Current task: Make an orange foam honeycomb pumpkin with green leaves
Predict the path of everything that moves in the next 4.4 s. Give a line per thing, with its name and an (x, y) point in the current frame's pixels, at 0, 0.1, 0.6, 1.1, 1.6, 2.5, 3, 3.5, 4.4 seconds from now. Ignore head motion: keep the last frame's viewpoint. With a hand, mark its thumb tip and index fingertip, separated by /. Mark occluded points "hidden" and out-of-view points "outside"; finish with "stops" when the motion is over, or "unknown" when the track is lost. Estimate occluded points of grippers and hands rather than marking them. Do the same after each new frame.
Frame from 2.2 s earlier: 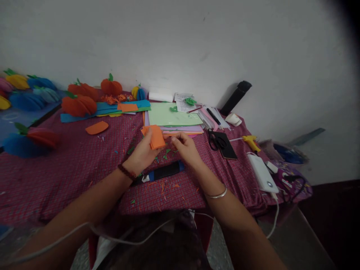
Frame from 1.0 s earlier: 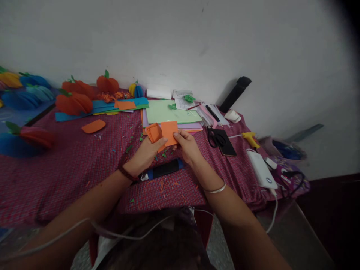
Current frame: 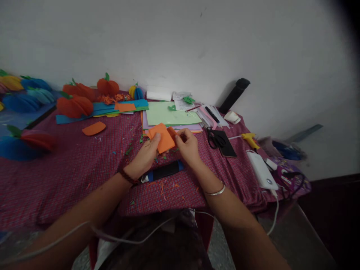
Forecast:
stack of orange foam squares: (163, 138) (164, 140) (160, 136) (165, 142) (169, 144) (153, 135) (162, 139) (162, 143) (162, 138)
left hand: (161, 133)/(168, 139) (163, 134)/(170, 136) (158, 131)/(165, 131) (172, 144)/(168, 137) (163, 135)/(170, 136) (150, 134)/(148, 129) (159, 147)/(163, 126) (167, 139)/(168, 134) (162, 139)/(160, 132)
right hand: (176, 136)/(176, 138) (174, 137)/(175, 138) (174, 138)/(173, 136) (169, 137)/(169, 140) (171, 140)/(168, 138) (168, 140)/(168, 139) (173, 134)/(171, 136) (171, 134)/(171, 140) (181, 130)/(183, 132)

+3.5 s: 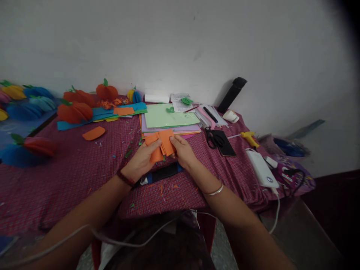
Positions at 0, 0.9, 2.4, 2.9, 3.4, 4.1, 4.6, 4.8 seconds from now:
stack of orange foam squares: (160, 145) (160, 140) (163, 142) (159, 143) (160, 143) (157, 151) (157, 151) (158, 142)
left hand: (164, 140)/(165, 135) (160, 141)/(157, 134) (159, 140)/(157, 136) (160, 137)/(159, 137) (161, 138)/(163, 139) (161, 140)/(163, 140) (165, 144)/(167, 141) (167, 152)/(166, 138)
right hand: (169, 136)/(168, 142) (178, 132)/(181, 134) (180, 130)/(178, 131) (169, 140)/(166, 138) (169, 138)/(169, 140) (164, 145)/(160, 141) (164, 147)/(159, 138) (168, 147)/(162, 129)

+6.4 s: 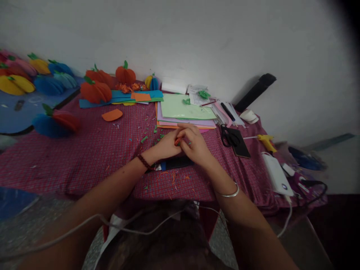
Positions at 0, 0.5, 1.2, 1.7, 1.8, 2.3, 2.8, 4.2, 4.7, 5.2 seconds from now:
stack of orange foam squares: (178, 140) (181, 135) (183, 138) (184, 144) (184, 144) (184, 147) (187, 143) hidden (186, 134) (188, 135)
left hand: (181, 146)/(186, 136) (180, 134)/(183, 133) (181, 133)/(181, 138) (183, 134)/(173, 142) (184, 135)/(174, 143) (186, 137)/(177, 145) (185, 138)/(173, 145) (175, 132)/(176, 134) (181, 143)/(185, 122) (182, 146)/(188, 126)
right hand: (182, 141)/(177, 141) (184, 134)/(184, 131) (190, 128)/(186, 133) (186, 131)/(188, 136) (185, 133)/(186, 135) (185, 132)/(185, 136) (191, 125)/(192, 135) unknown

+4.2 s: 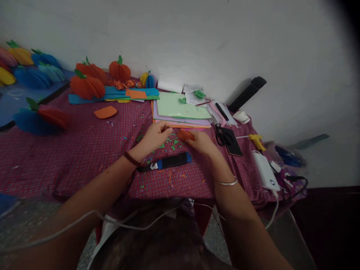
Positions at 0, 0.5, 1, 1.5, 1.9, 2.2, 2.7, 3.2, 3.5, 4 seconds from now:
stack of orange foam squares: hidden (182, 133) (184, 134) (187, 135) (186, 137) (187, 134) (186, 138) (185, 140) (189, 140) (177, 137)
left hand: (171, 130)/(172, 133) (178, 141)/(181, 120) (179, 144)/(184, 125) (181, 140)/(177, 149) (183, 143)/(179, 151) (182, 140)/(178, 149) (187, 145)/(180, 152) (188, 146)/(180, 153) (183, 138)/(183, 129) (177, 130)/(173, 130)

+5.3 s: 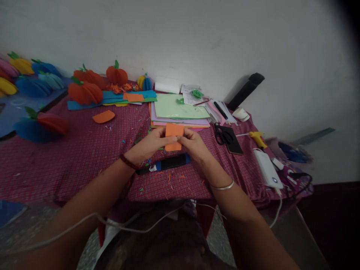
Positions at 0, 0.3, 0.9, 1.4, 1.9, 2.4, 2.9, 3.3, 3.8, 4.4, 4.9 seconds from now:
stack of orange foam squares: (174, 137) (179, 134) (178, 136) (181, 132) (178, 137) (181, 133) (177, 134) (175, 128) stops
left hand: (178, 139)/(180, 134) (176, 143)/(175, 143) (175, 134)/(173, 140) (174, 139)/(172, 143) (176, 137)/(181, 136) (175, 140)/(173, 144) (175, 134)/(180, 134) (176, 140)/(175, 138) (174, 134)/(177, 133) (176, 133)/(176, 137) (176, 132)/(175, 132)
right hand: (175, 137)/(173, 136) (179, 136)/(182, 138) (175, 135)/(174, 130) (176, 136)/(176, 131) (179, 137)/(175, 131) (178, 136)/(177, 135) (180, 138)/(174, 132) (175, 135)/(174, 131) (178, 134)/(179, 136) stops

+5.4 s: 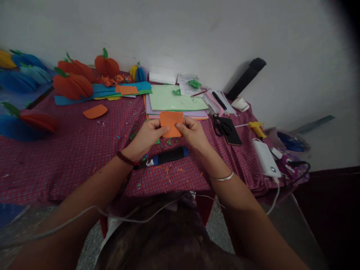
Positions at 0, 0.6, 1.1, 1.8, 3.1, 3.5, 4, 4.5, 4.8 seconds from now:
left hand: (173, 128)/(172, 128) (170, 122)/(174, 126) (171, 131)/(166, 136) (165, 117)/(171, 125) (171, 126)/(171, 122) (172, 127)/(173, 125) (173, 127)/(174, 127) (169, 124)/(171, 121) (173, 127)/(174, 123)
right hand: (174, 123)/(183, 130) (175, 127)/(173, 124) (176, 128)/(176, 128) (172, 131)/(170, 124) (175, 124)/(171, 122) (175, 123)/(173, 124) (173, 124)/(178, 130) (178, 120)/(176, 126) (180, 120)/(179, 126)

